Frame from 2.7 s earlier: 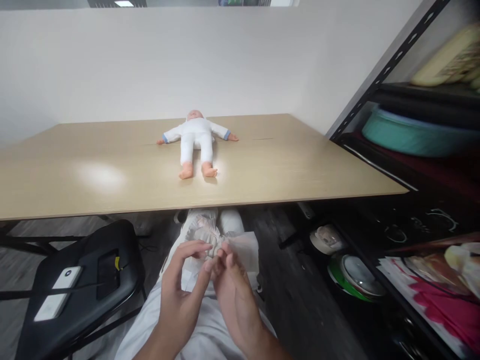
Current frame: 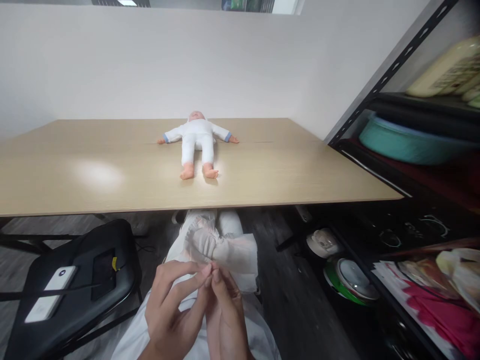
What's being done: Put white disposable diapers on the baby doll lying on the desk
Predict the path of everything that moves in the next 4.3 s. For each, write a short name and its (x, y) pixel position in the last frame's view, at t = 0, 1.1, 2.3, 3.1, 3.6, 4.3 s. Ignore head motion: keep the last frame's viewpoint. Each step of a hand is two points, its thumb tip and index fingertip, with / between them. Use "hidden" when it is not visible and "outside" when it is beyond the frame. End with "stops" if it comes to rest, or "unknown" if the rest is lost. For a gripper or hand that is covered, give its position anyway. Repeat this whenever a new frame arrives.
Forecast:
left hand: (201, 276)/(208, 273) (191, 263)/(192, 263) (199, 268)/(200, 264) (196, 271)/(197, 273) (193, 267)/(185, 278) (192, 264)/(187, 275)
right hand: (213, 273)/(205, 267) (210, 273)/(204, 268) (213, 263)/(199, 268) (202, 272)/(195, 270) (199, 273)/(193, 276) (205, 268)/(199, 269)

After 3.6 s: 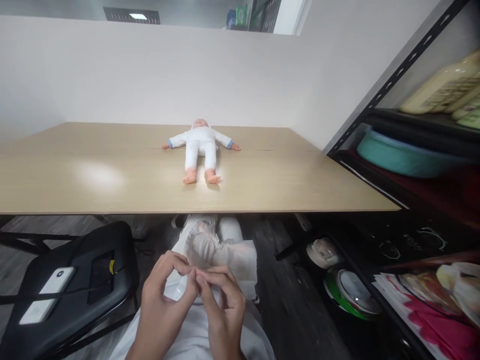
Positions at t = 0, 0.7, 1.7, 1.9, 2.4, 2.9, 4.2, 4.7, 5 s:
white disposable diaper: (215, 251) (215, 251) (215, 251) (215, 251) (215, 251) (215, 251) (199, 185) stops
left hand: (195, 269)/(187, 281) (194, 266)/(188, 277) (191, 290)/(198, 290) (192, 288)/(198, 288) (199, 277)/(196, 274) (177, 254)/(182, 265) (182, 149)/(175, 158) (184, 152)/(181, 158) (179, 151)/(178, 155)
right hand: (201, 275)/(195, 278) (206, 271)/(200, 272) (208, 286)/(204, 281) (208, 287)/(204, 280) (205, 284)/(196, 282) (213, 264)/(203, 266) (218, 149)/(224, 153) (217, 149)/(214, 142) (192, 180)/(191, 155)

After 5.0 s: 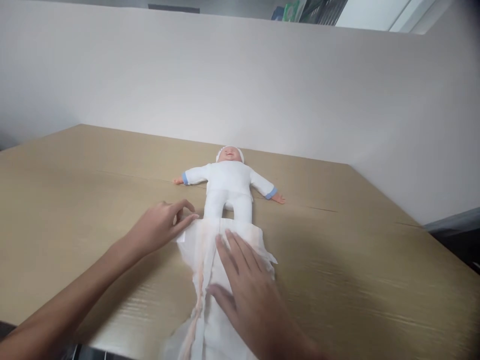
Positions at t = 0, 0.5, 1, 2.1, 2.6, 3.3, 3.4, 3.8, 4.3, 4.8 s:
baby doll in white onesie: (229, 185) (229, 185) (228, 186) (230, 173) (227, 176) (227, 178) (227, 178) (230, 178) (229, 187) (227, 188)
white disposable diaper: (221, 295) outside outside (215, 288) (218, 243) (217, 239) (225, 245) stops
left hand: (195, 217)/(192, 215) (198, 245)/(226, 235) (216, 264)/(243, 275) (251, 208)/(262, 183) (255, 201)/(270, 177) (254, 207)/(271, 181) (255, 208)/(271, 184) (256, 226)/(261, 202) (245, 260)/(263, 242) (189, 256)/(201, 245)
right hand: (209, 287)/(213, 240) outside/(191, 312) outside/(189, 321) (197, 252)/(205, 226) (205, 209)/(211, 197) (226, 228)/(220, 220) (239, 233)/(232, 227) (262, 235)/(265, 223) (258, 239)/(254, 224) (267, 253)/(249, 241)

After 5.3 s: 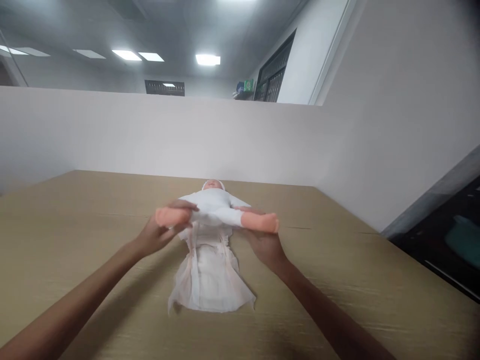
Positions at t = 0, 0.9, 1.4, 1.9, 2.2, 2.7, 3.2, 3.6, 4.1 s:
baby doll in white onesie: (212, 205) (204, 193) (211, 202) (211, 212) (212, 204) (211, 205) (207, 216) (208, 216) (210, 230)
left hand: (188, 223)/(193, 225) (181, 179)/(184, 169) (193, 203)/(198, 194) (189, 233)/(197, 222) (192, 212)/(197, 204) (191, 218)/(195, 214) (173, 292)/(187, 276) (169, 309)/(186, 286) (172, 309)/(188, 286)
right hand: (240, 224)/(235, 211) (224, 186)/(226, 173) (234, 207)/(234, 193) (236, 230)/(232, 219) (237, 213)/(235, 200) (236, 216)/(234, 201) (254, 268)/(244, 257) (250, 275)/(235, 275) (233, 313)/(227, 280)

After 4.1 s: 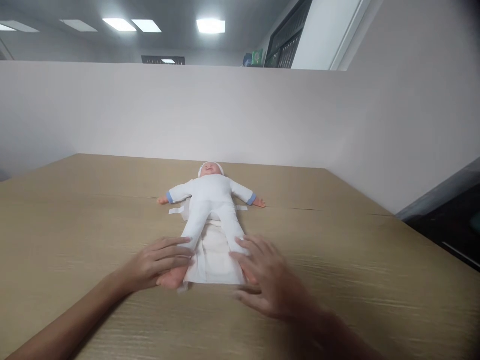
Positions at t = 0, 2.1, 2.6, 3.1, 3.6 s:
white disposable diaper: (214, 245) (213, 222) (214, 223) (213, 223) (221, 226)
left hand: (178, 282)/(192, 262) (197, 198)/(200, 198) (199, 200)/(204, 204) (195, 203)/(190, 204) (220, 209)/(223, 208)
right hand: (236, 286)/(232, 257) (232, 199)/(229, 204) (234, 197)/(228, 210) (233, 204)/(238, 215) (249, 222)/(248, 220)

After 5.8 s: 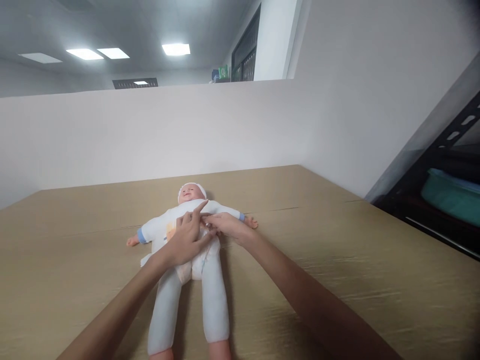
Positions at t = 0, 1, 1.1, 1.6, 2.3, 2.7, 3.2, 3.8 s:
white disposable diaper: (193, 252) (192, 249) (190, 249) (188, 258) (182, 261) (185, 251) (189, 250) (190, 253)
left hand: (215, 230)/(209, 202) (181, 230)/(185, 217) (169, 238)/(173, 223) (158, 253)/(151, 255) (152, 238)/(154, 251) (167, 227)/(163, 240) (182, 225)/(173, 235) (185, 223)/(180, 223)
right hand: (202, 220)/(209, 228) (212, 237)/(198, 227) (214, 236)/(199, 228) (162, 254)/(156, 252) (159, 252)/(154, 246) (178, 244)/(176, 219) stops

